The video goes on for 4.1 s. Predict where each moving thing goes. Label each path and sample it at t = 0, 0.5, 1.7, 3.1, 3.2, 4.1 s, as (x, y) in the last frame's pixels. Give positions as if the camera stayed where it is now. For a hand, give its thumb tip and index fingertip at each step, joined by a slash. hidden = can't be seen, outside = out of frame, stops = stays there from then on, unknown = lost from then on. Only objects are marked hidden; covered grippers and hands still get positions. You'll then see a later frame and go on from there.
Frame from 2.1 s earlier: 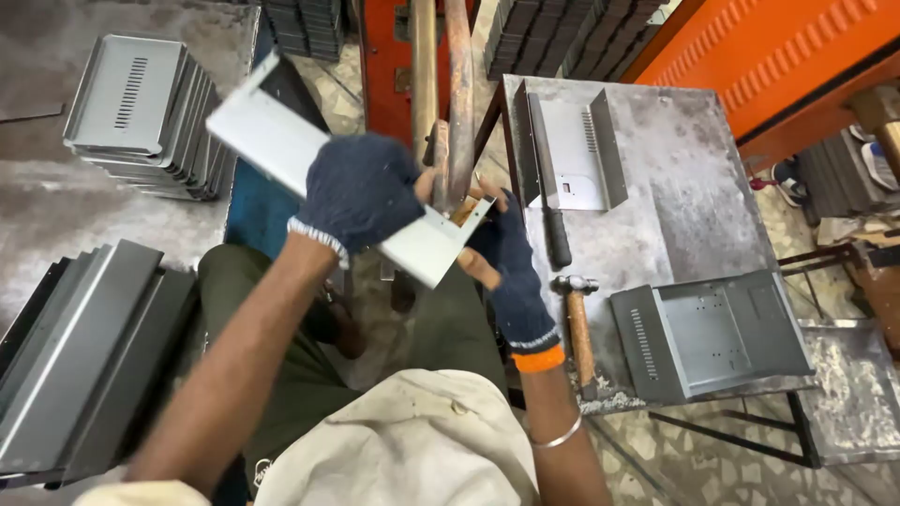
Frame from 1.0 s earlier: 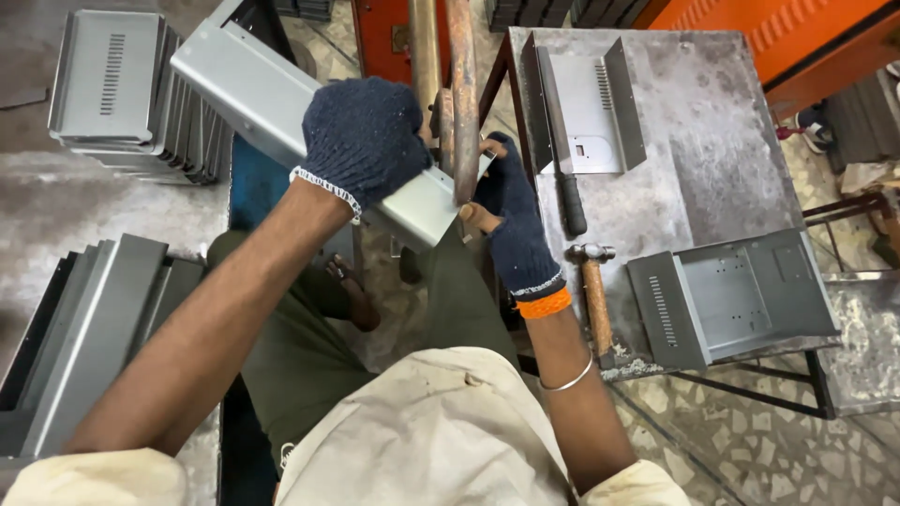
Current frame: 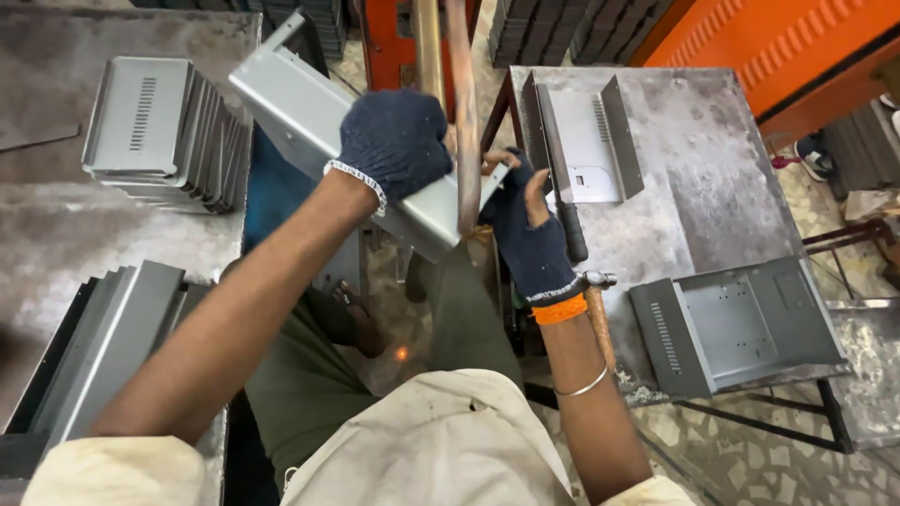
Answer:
grey sheet-metal enclosure: (352, 148) (355, 161) (760, 320) (691, 397) stops
grey sheet-metal enclosure: (112, 351) (112, 351) hidden outside outside (306, 172)
grey vented end plate: (139, 115) (139, 115) (139, 115) (139, 115) (139, 115) (122, 189)
left hand: (435, 153)/(425, 144) (442, 160)/(423, 165) (702, 399)/(728, 378) (102, 357)/outside (75, 366)/(45, 274) (143, 230)/(146, 214)
right hand: (540, 169)/(481, 161) (486, 198)/(489, 181) outside/(852, 393) (242, 337)/(211, 270) (185, 375)/(143, 262) (329, 272)/(394, 202)

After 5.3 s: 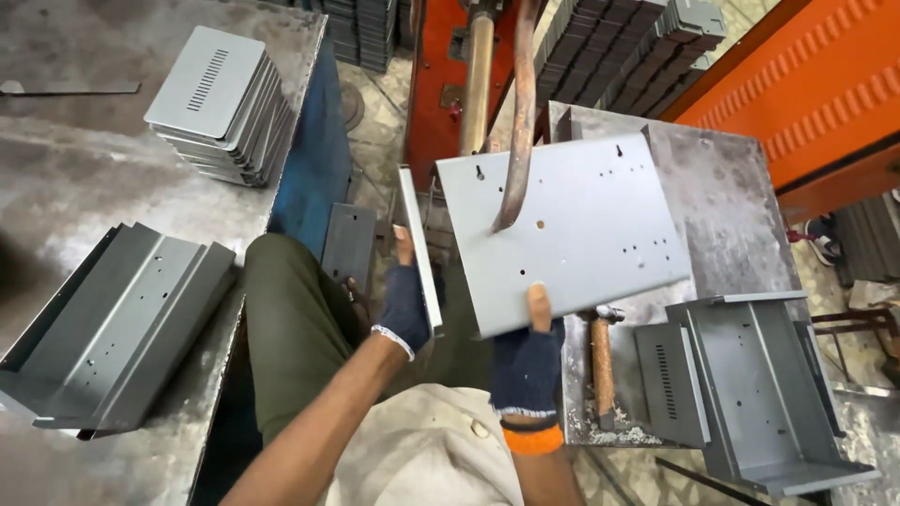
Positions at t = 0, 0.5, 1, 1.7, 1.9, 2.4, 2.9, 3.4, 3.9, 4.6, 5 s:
grey sheet-metal enclosure: (562, 232) (562, 236) (560, 203) (562, 159) (562, 154) (556, 152) (549, 155) (554, 155) (555, 163) (559, 176) (560, 170)
grey vented end plate: (419, 250) (445, 261) (445, 227) (454, 184) (452, 181) (452, 180) (451, 185) (451, 181) (451, 192) (519, 274) (523, 268)
left hand: (402, 238)/(421, 268) (428, 232)/(447, 248) (482, 318)/(429, 212) (491, 261)/(440, 160) (488, 259)/(436, 159) (488, 265)/(434, 161) (492, 264)/(433, 162) (493, 261)/(429, 157) (464, 251)/(424, 164) (455, 209)/(481, 192) (459, 211)/(478, 202)
right hand: (540, 279)/(541, 272) (531, 303)/(530, 291) (533, 266)/(548, 247) (533, 200)/(541, 200) (536, 197)/(544, 201) (538, 211)/(525, 202) (540, 214)/(527, 200) (532, 196)/(532, 194) (543, 209)/(546, 199) (607, 235)/(597, 224) (594, 236)/(587, 239)

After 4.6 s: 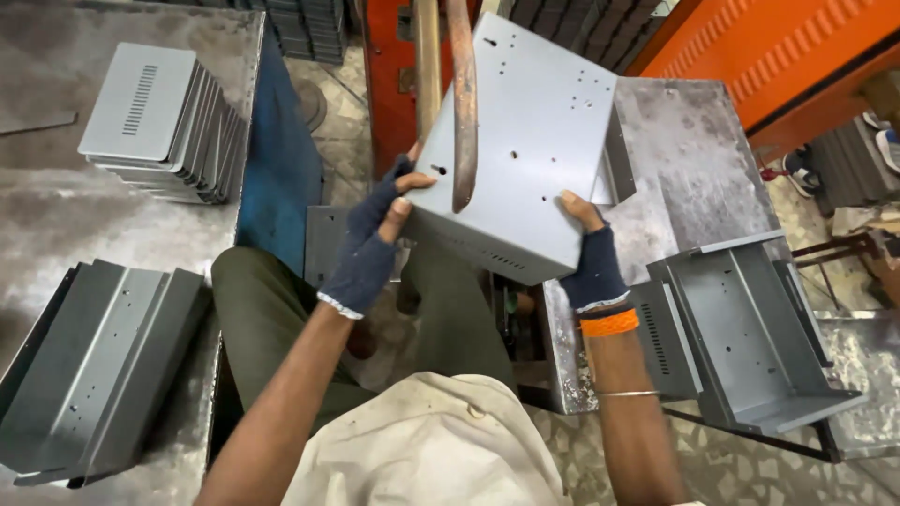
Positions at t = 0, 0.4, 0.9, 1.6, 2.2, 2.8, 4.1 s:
grey sheet-metal enclosure: (517, 148) (518, 141) (519, 139) (526, 150) (527, 122) (508, 122) (489, 173)
grey vented end plate: (489, 253) (492, 247) (494, 243) (496, 263) (528, 235) (494, 239) (423, 232)
left hand: (410, 196)/(436, 174) (416, 198)/(436, 186) (415, 200)/(424, 183) (417, 213)/(432, 201) (469, 223)/(448, 179) (442, 230)/(420, 172) (429, 208)/(408, 177)
right hand: (575, 202)/(565, 191) (561, 205)/(556, 208) (573, 194)/(565, 185) (573, 218)/(571, 200) (598, 158)/(580, 161) (562, 172)/(549, 167) (534, 203)/(508, 194)

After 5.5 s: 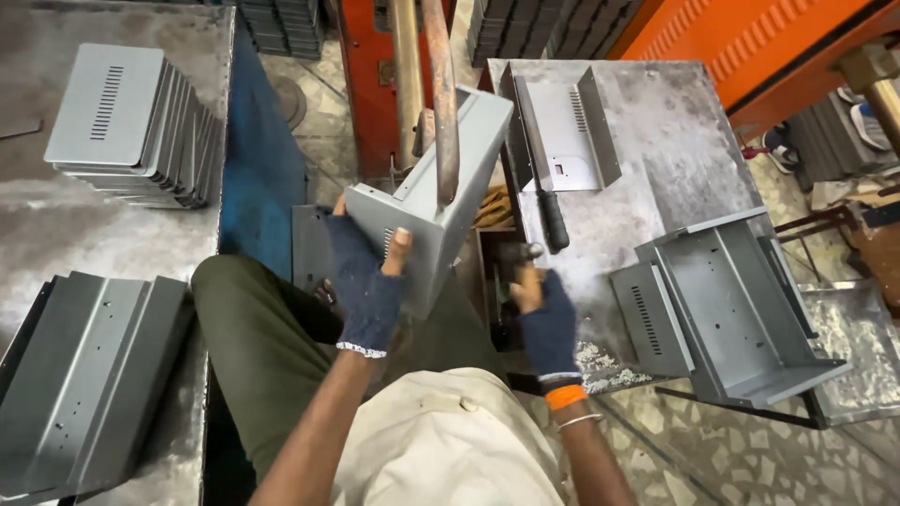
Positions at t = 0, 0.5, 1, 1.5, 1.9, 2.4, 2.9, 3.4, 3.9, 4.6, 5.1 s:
grey sheet-metal enclosure: (433, 190) (465, 217) (510, 179) (517, 178) (520, 181) (524, 184) (512, 169) (501, 177) (441, 277) (493, 262) (499, 259)
grey vented end plate: (391, 250) (383, 210) (407, 200) (412, 205) (411, 210) (414, 213) (405, 206) (388, 220) (440, 274) (495, 255) (501, 251)
ball-peen hammer with wooden handle: (530, 285) (550, 298) (567, 309) (567, 309) (567, 309) (567, 309) (567, 309) (567, 309) (567, 309) (586, 339) (604, 367)
left hand: (410, 220)/(351, 190) (412, 191)/(392, 141) (424, 205)/(408, 142) (427, 215)/(412, 152) (429, 216)/(415, 155) (427, 217)/(408, 151) (426, 207)/(401, 156) (313, 165)/(380, 146) (335, 256)/(363, 252) (386, 251)/(400, 251) (394, 255)/(406, 255)
right hand: (511, 287)/(531, 274) (514, 175)/(517, 148) (492, 130)/(509, 158) (492, 134)/(511, 162) (494, 144)/(511, 165) (496, 159)/(511, 174) (480, 131)/(497, 140) (464, 143)/(489, 163) (502, 242)/(494, 254) (564, 302)/(575, 295) (605, 334)/(583, 368)

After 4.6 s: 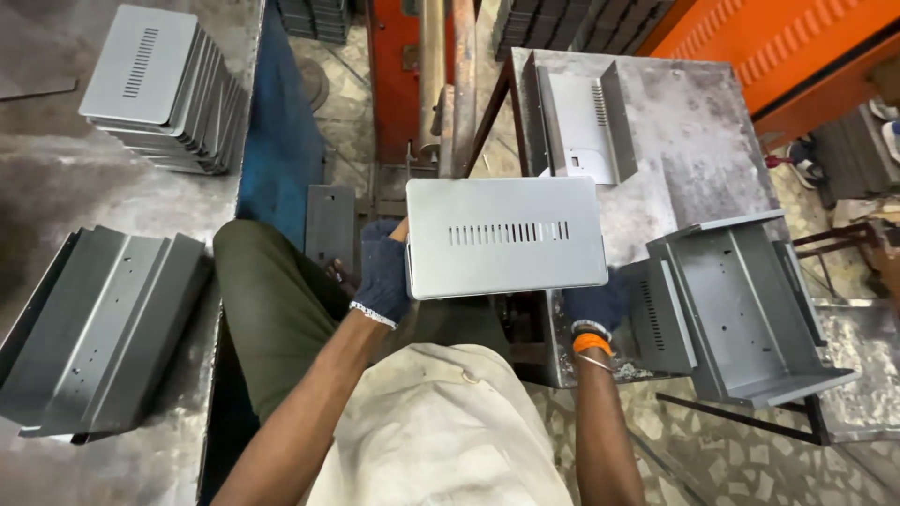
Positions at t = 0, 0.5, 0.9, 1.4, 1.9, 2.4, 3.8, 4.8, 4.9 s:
grey sheet-metal enclosure: (503, 242) (510, 238) (520, 231) (414, 247) (326, 107) (324, 113) (331, 116) (340, 122) (347, 134)
grey vented end plate: (506, 235) (513, 229) (522, 216) (491, 249) hidden hidden hidden hidden hidden
ball-peen hammer with wooden handle: (589, 320) (604, 348) (472, 363) (590, 294) (596, 285) stops
left hand: (398, 222)/(413, 223) (406, 225)/(418, 227) (431, 224)/(432, 252) (414, 206)/(409, 244) (418, 96)/(394, 108) (402, 98)/(390, 114) (417, 97)/(400, 112) (422, 100)/(404, 111) (425, 108)/(411, 122)
right hand: (573, 293)/(585, 288) (609, 316)/(584, 348) (449, 344)/(464, 322) (577, 298)/(597, 277) (442, 181)/(471, 102) (442, 185)/(471, 122) (464, 153)/(476, 106) (468, 145)/(472, 112) (473, 157)/(488, 115)

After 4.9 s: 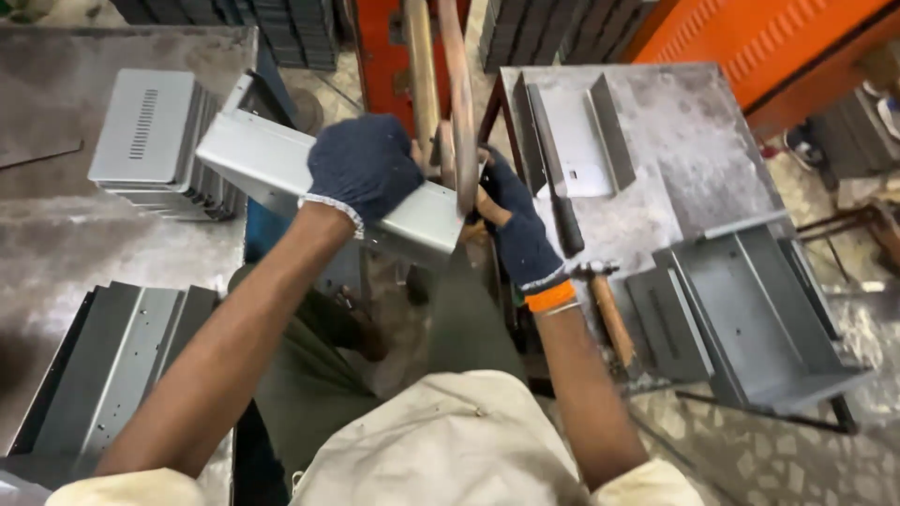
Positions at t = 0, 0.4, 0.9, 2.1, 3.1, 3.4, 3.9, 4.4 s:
grey sheet-metal enclosure: (335, 176) (332, 261) (367, 281) (588, 318) (784, 282) stops
ball-peen hammer with wooden handle: (610, 316) (610, 310) (548, 361) hidden (580, 308) stops
grey sheet-metal enclosure: (110, 372) (110, 372) (110, 372) hidden hidden hidden (103, 374) (71, 299)
left hand: (411, 145)/(398, 159) (403, 216)/(390, 245) (428, 231)/(419, 260) (723, 361)/(703, 338) (557, 295)/(549, 296) (296, 262)/(276, 238) (150, 368)/(97, 347) (162, 298)/(177, 259)
right hand: (465, 187)/(476, 142) (563, 282)/(613, 256) (553, 331)/(550, 306) (866, 314)/(816, 304) (650, 263)/(681, 257) (441, 298)/(446, 288) (312, 302)/(313, 293) (197, 272)/(114, 220)

